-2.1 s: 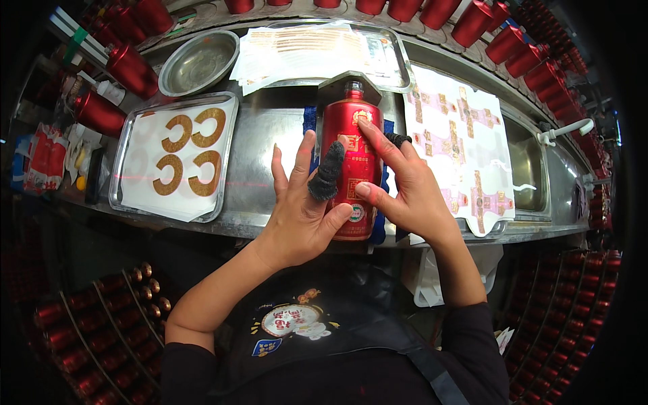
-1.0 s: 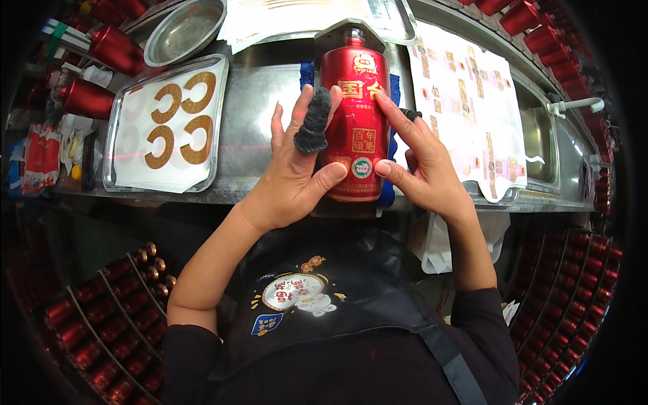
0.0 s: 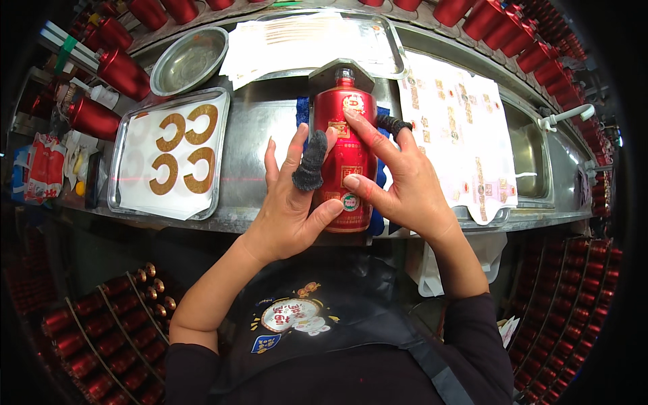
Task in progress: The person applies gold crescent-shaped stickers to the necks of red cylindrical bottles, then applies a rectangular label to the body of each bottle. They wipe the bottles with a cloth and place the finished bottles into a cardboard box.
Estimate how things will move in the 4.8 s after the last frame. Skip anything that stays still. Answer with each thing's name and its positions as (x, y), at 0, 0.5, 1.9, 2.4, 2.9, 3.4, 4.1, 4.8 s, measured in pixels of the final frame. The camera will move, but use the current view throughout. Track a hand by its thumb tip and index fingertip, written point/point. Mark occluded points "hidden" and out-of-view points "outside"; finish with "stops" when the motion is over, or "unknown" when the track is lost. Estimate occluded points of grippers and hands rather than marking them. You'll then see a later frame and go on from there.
blue scraper card: hidden hidden hidden hidden hidden hidden (440, 151) (413, 137)
right hand: (349, 185)/(353, 117) (348, 169)/(348, 105) (368, 180)/(366, 128) (366, 207)/(369, 143) (363, 217)/(371, 141) (364, 203)/(375, 129) (453, 121)/(429, 116) (339, 132)/(323, 107)

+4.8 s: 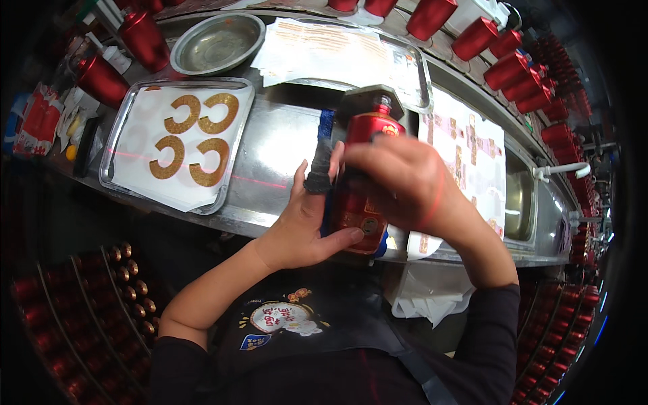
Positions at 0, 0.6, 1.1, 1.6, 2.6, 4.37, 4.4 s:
blue scraper card: (422, 170) (397, 150) (428, 126) (377, 183) (387, 182) (401, 225) (399, 225)
left hand: (357, 237)/(337, 150) (346, 232)/(330, 147) (343, 226)/(322, 147) (309, 217)/(292, 152) (356, 245)/(350, 163) (358, 254)/(363, 203) (359, 255)/(364, 212)
right hand: (368, 158)/(363, 135) (405, 148)/(416, 136) (400, 141)/(411, 129) (364, 223)/(357, 214) (385, 183)/(393, 173) (387, 228)/(401, 225) (388, 227)/(401, 223)

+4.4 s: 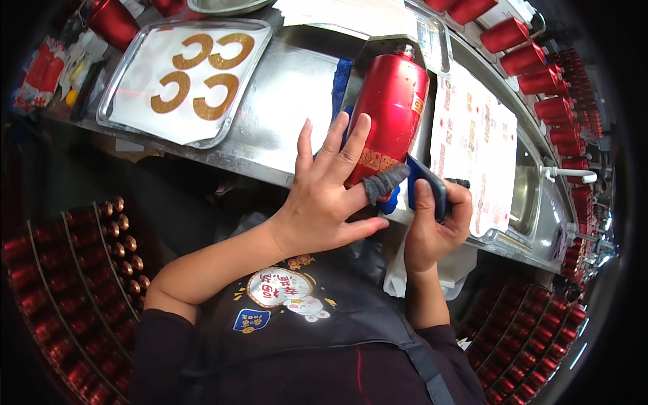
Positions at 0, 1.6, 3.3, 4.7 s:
blue scraper card: (425, 186) (441, 96) (450, 84) (408, 182)
left hand: (376, 217)/(389, 166) (344, 206)/(319, 124) (349, 192)/(355, 128) (340, 204)/(347, 155)
right hand: (413, 187)/(428, 184) (412, 103)/(419, 89) (400, 158)/(407, 152) (404, 183)/(412, 177)

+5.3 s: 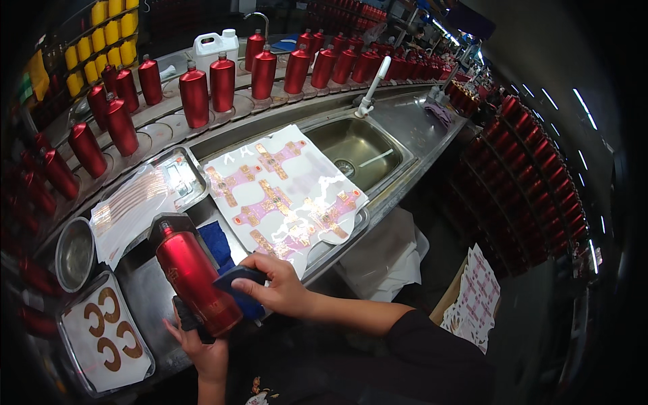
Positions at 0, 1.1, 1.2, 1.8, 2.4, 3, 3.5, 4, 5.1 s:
red bottle with gold label: (195, 278) (192, 277) (190, 276) (196, 280) (195, 280) (198, 298) outside outside outside
left hand: (225, 322)/(187, 299) (231, 337)/(202, 304) (226, 334)/(201, 301) (173, 278)/(163, 266) (120, 269)/(135, 264) (140, 240)/(147, 244) unknown
right hand: (236, 282)/(237, 272) (231, 325)/(213, 310) (230, 319)/(211, 302) (217, 290)/(199, 267) (234, 291)/(225, 249) (241, 341)/(212, 281) (190, 371)/(145, 375) (211, 329)/(204, 326) (174, 305)/(167, 300)

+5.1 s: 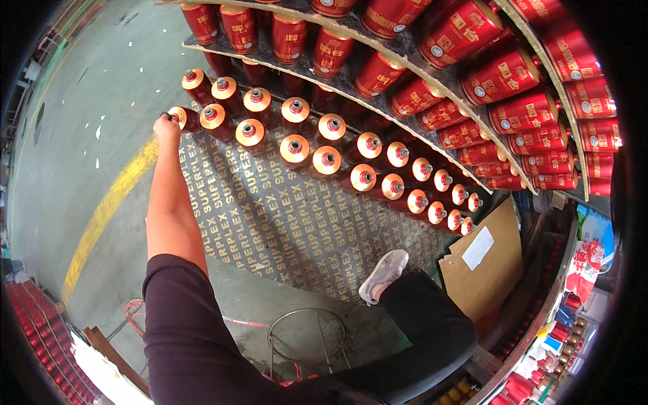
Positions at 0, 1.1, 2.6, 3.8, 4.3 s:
plain red bottle: (560, 332) (560, 332) outside outside outside
left hand: (175, 116)/(170, 120) (459, 321)/(462, 312) unknown

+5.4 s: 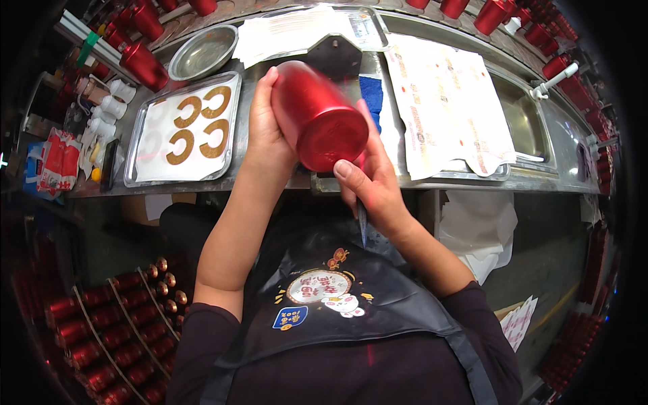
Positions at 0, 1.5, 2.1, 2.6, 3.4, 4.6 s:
blue scraper card: (361, 221) hidden hidden (403, 131) (406, 170) (243, 149)
plain red bottle: (316, 114) (275, 98) (270, 96) (285, 96) stops
left hand: (270, 67)/(302, 71) (252, 125)/(236, 70) (279, 133)/(239, 86) (201, 146)/(185, 135) (167, 112)/(132, 120) (171, 109)/(141, 114)
right hand: (333, 166)/(354, 110) (302, 147)/(325, 75) (302, 141)/(307, 88) (410, 110)/(394, 88) (406, 149)/(391, 154) (220, 118)/(217, 104)

